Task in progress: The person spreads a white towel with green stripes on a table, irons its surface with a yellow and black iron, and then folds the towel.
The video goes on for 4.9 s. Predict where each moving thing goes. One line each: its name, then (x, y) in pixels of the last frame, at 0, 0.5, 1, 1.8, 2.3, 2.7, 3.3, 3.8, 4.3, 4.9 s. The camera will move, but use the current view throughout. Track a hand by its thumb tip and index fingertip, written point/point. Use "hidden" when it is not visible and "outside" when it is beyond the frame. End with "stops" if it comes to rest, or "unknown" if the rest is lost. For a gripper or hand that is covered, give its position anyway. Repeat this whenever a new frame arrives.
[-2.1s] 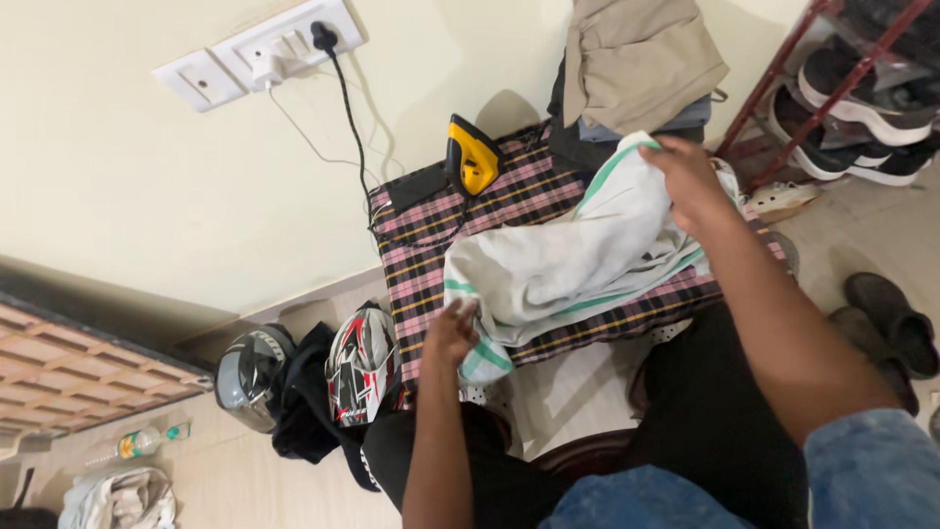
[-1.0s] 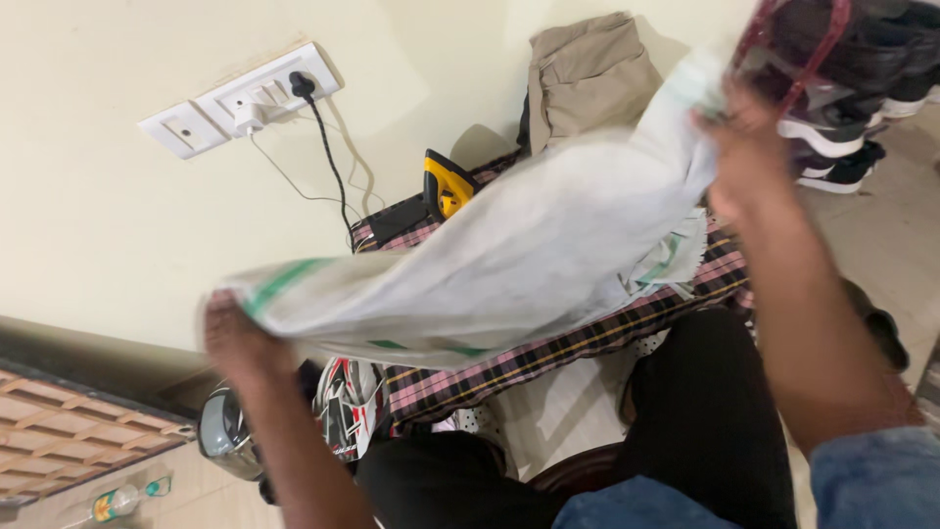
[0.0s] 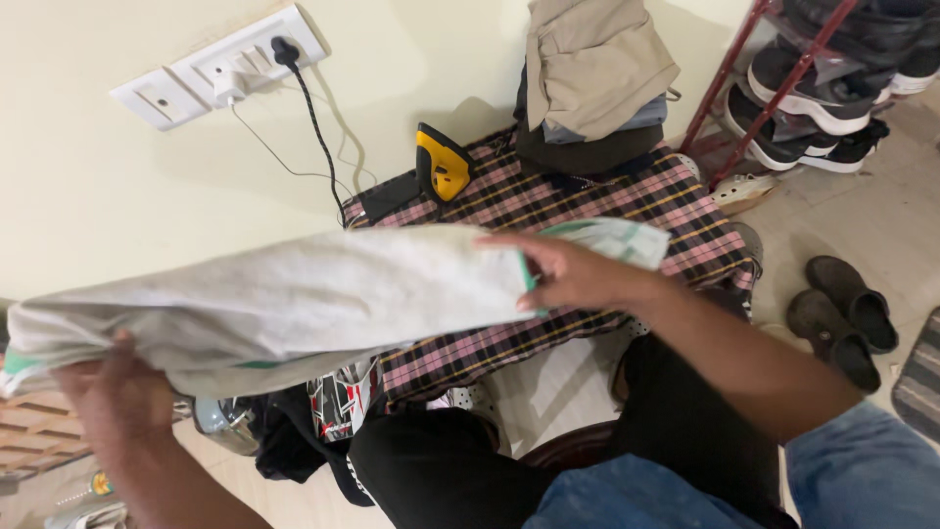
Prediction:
white towel with green stripes: (323, 301) (462, 308) (452, 237) (342, 344) (585, 261) (418, 290) (439, 304) (474, 348) (609, 337) (516, 293)
left hand: (142, 338)/(84, 314) (214, 344)/(192, 319) (161, 316)/(86, 286) (173, 359)/(142, 350) (294, 253)/(300, 253) (15, 324)/(31, 299) (100, 301)/(18, 261) (258, 410)/(262, 378) (333, 424)/(343, 396) (171, 342)/(175, 342)
right hand: (517, 310)/(480, 244) (626, 205)/(620, 159) (761, 54)/outside (583, 255)/(545, 220) outside (680, 87)/(669, 40) (680, 99)/(654, 32) (698, 273)/(650, 211) (932, 160)/(927, 116) (836, 60)/(826, 42)

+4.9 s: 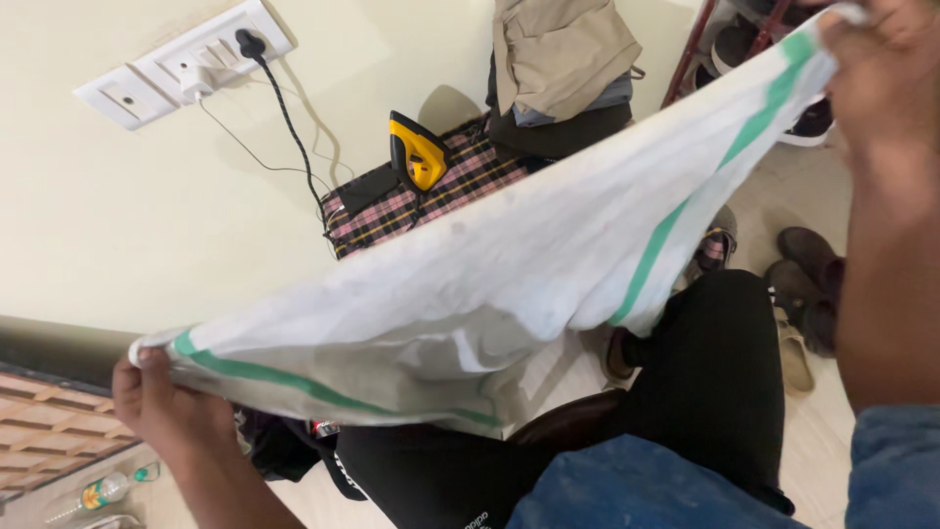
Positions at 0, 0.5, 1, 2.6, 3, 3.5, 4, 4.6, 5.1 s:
white towel with green stripes: (492, 287) (473, 310) (491, 291) (496, 281) (493, 286) (535, 324) (501, 288) (523, 280) (434, 292)
left hand: (144, 351)/(148, 351) (114, 349)/(112, 348) (164, 354)/(162, 353) (159, 341)/(136, 336) (125, 401)/(113, 402) (171, 341)/(153, 328) (460, 167)/(457, 160) (476, 336)/(460, 308) (265, 301)/(265, 302)
right hand: (802, 37)/(790, 19) (765, 90)/(745, 75) (752, 103)/(746, 87) (767, 71)/(771, 45) (794, 80)/(791, 62) (727, 7)/outside (473, 176)/(471, 162) (510, 139)/(512, 126) (580, 152)/(586, 139)

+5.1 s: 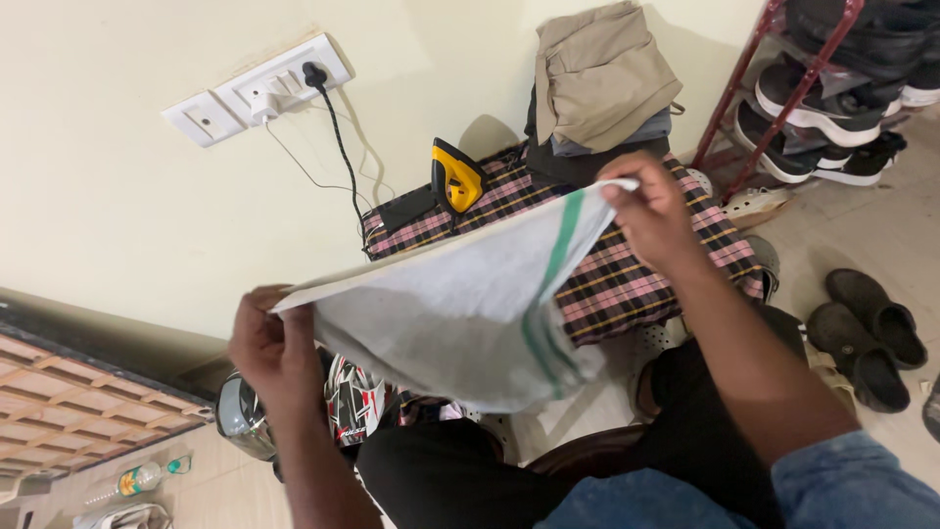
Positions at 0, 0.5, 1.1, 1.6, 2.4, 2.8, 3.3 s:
white towel with green stripes: (463, 309) (506, 321) (490, 282) (515, 345) (533, 283) (533, 312) (522, 289)
left hand: (310, 307)/(310, 308) (319, 328)/(278, 303) (416, 334)/(439, 330) (440, 372)/(442, 349) (451, 314)/(420, 271) (451, 321)/(412, 261) (409, 286)/(399, 277)
right hand: (607, 186)/(613, 174) (689, 162)/(705, 156) (609, 269)/(579, 275) (584, 340)/(574, 313) (620, 271)/(614, 234) (620, 281)/(645, 205) (615, 237)/(609, 214)

